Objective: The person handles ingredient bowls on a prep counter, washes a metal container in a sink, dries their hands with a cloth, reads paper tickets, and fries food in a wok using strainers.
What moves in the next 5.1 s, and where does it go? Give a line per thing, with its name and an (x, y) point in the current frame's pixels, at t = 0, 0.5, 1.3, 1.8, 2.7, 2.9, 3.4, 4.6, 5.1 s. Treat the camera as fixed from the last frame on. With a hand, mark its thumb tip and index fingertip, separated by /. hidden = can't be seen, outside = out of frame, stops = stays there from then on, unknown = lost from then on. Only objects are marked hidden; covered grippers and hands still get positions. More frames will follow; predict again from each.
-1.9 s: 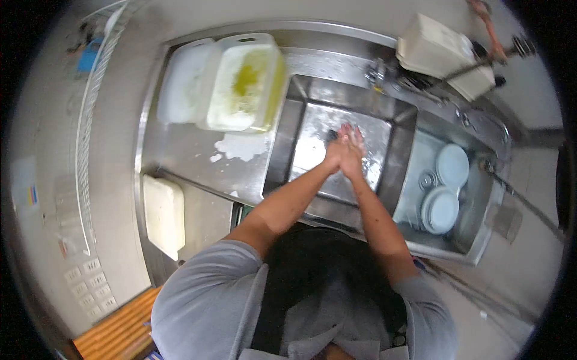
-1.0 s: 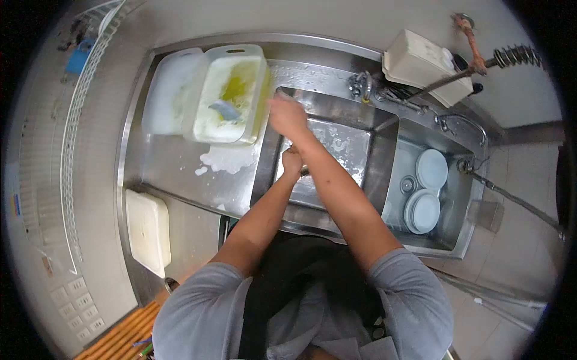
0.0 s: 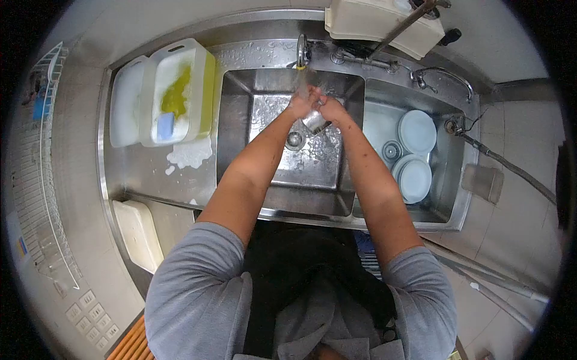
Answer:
round steel container: (316, 118) (291, 107) (306, 110) (306, 102) (312, 179) (298, 158) (332, 304) outside (400, 359)
left hand: (323, 97)/(315, 95) (276, 101)/(292, 106) (290, 106)/(292, 105) (287, 99)/(290, 96) (267, 116)/(271, 108) (246, 156)/(254, 143) (310, 247)/(318, 226) outside outside
right hand: (310, 106)/(314, 97) (285, 120)/(289, 116) (304, 128)/(308, 123) (303, 120)/(303, 120) (326, 163)/(326, 170) (335, 180)/(317, 178) (341, 330)/(339, 318) outside (345, 358)/(344, 358)

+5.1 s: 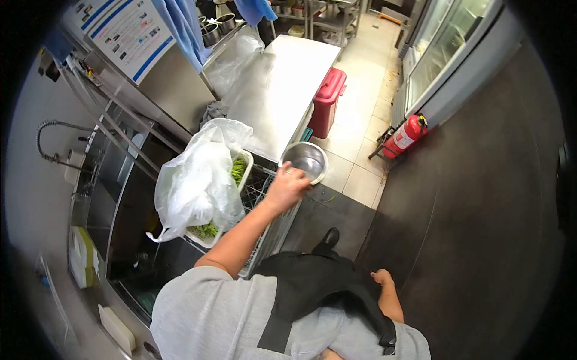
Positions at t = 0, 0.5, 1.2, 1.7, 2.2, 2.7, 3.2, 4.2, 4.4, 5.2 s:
round steel container: (304, 163) (270, 113) (284, 51) (284, 51) (284, 51) (284, 51) (284, 51) (284, 51) (280, 51) (367, 5)
blue-purple towel: (254, 10) (254, 10) (254, 10) outside outside outside outside (249, 2) outside outside
left hand: (307, 189)/(306, 185) (287, 116)/(284, 114) (257, 5)/(251, 8) outside outside outside outside outside (260, 62)/(247, 69) (350, 5)/(351, 11)
right hand: (373, 272)/(379, 273) (395, 150)/(396, 153) (385, 102)/(387, 106) (325, 9)/(320, 13) outside outside outside (319, 12)/(311, 19) (346, 40)/(346, 45) (373, 6)/(372, 7)

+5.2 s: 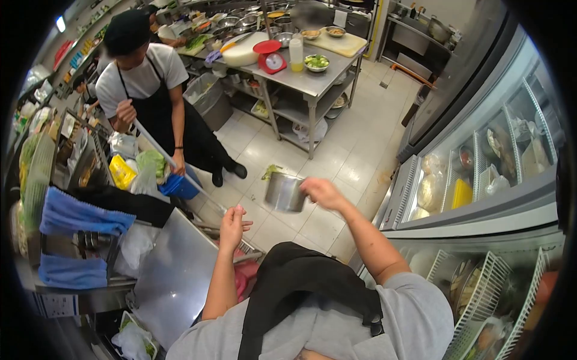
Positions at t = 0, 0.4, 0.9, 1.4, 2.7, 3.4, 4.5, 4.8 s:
round steel container: (286, 193) (393, 97) (419, 54) (420, 9) hidden (353, 28) hidden hidden
left hand: (238, 207)/(245, 214) (293, 155)/(295, 164) (362, 71)/(358, 74) (367, 62)/(365, 66) (373, 22)/(372, 25) (384, 83)/(386, 87) (344, 177)/(347, 177) (351, 197)/(356, 195)
right hand: (306, 187)/(303, 188) (408, 102)/(402, 104) (431, 59)/(428, 59) (432, 11)/(427, 12) (394, 42)/(398, 47) (359, 33)/(358, 31) (310, 87)/(302, 89) (271, 111)/(263, 112)

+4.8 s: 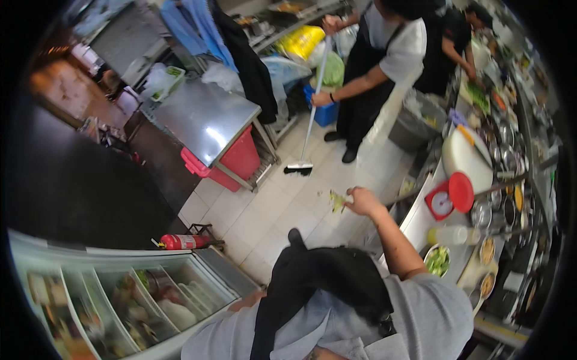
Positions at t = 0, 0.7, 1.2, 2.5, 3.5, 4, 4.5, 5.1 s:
left hand: (264, 282)/(265, 288) (279, 165)/(279, 169) (319, 159)/(315, 166) (353, 76)/(354, 80) (366, 53)/(363, 57) (381, 50)/(377, 53) (380, 49)/(374, 52) (370, 50)/(366, 53)
right hand: (344, 207)/(349, 196) (367, 190)/(372, 188) (390, 121)/(391, 125) (385, 26)/(385, 30) outside outside outside outside

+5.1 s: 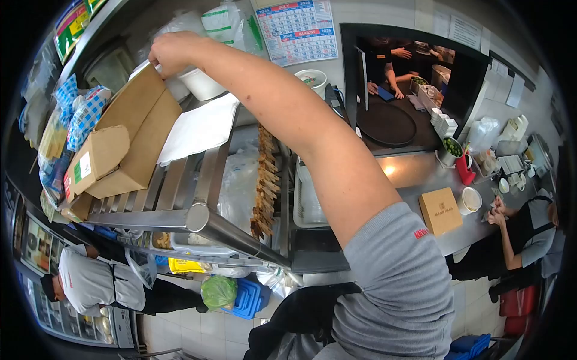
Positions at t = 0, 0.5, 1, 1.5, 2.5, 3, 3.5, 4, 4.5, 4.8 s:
stack of white paper napkins: (142, 68) (147, 66) (139, 61) (154, 41) (186, 339) (148, 343) (120, 318) (105, 313) (94, 316) (91, 323)
left hand: (278, 322)/(272, 317) (276, 325)/(270, 321) (282, 332)/(276, 328) (284, 332)/(285, 333) (187, 350)/(199, 339) (145, 343)/(149, 344) (119, 319)/(124, 320) (105, 313)/(106, 314) (93, 316)/(94, 316) (89, 323)/(91, 323)
right hand: (163, 78)/(157, 63) (165, 56)/(162, 60) (160, 41)/(159, 34) outside (187, 326)/(185, 323) (149, 341)/(145, 339) (123, 317)/(121, 315) (104, 312)/(104, 310) (92, 313)/(92, 313) (88, 321)/(90, 322)

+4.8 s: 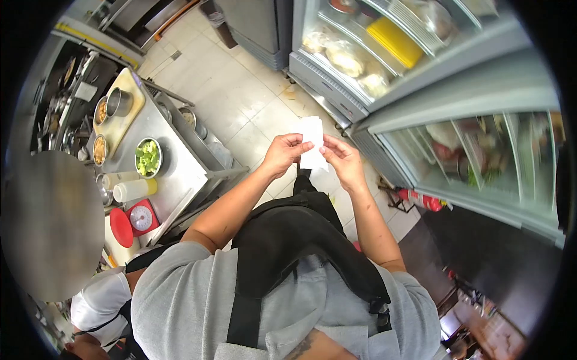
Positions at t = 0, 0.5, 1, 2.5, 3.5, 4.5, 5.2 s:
stack of white paper napkins: (312, 143) (226, 62) (166, 27) (74, 69) (52, 120) (23, 185) (31, 198)
left hand: (310, 144)/(311, 145) (231, 59)/(228, 59) (164, 25)/(165, 26) (73, 67)/(72, 72) (52, 117)/(52, 122) (27, 178)/(27, 186) (33, 189)/(34, 194)
right hand: (322, 150)/(322, 138) (233, 56)/(231, 55) (172, 20)/(172, 23) (74, 64)/(74, 68) (51, 120)/(52, 123) (50, 142)/(51, 142) (55, 142)/(56, 142)

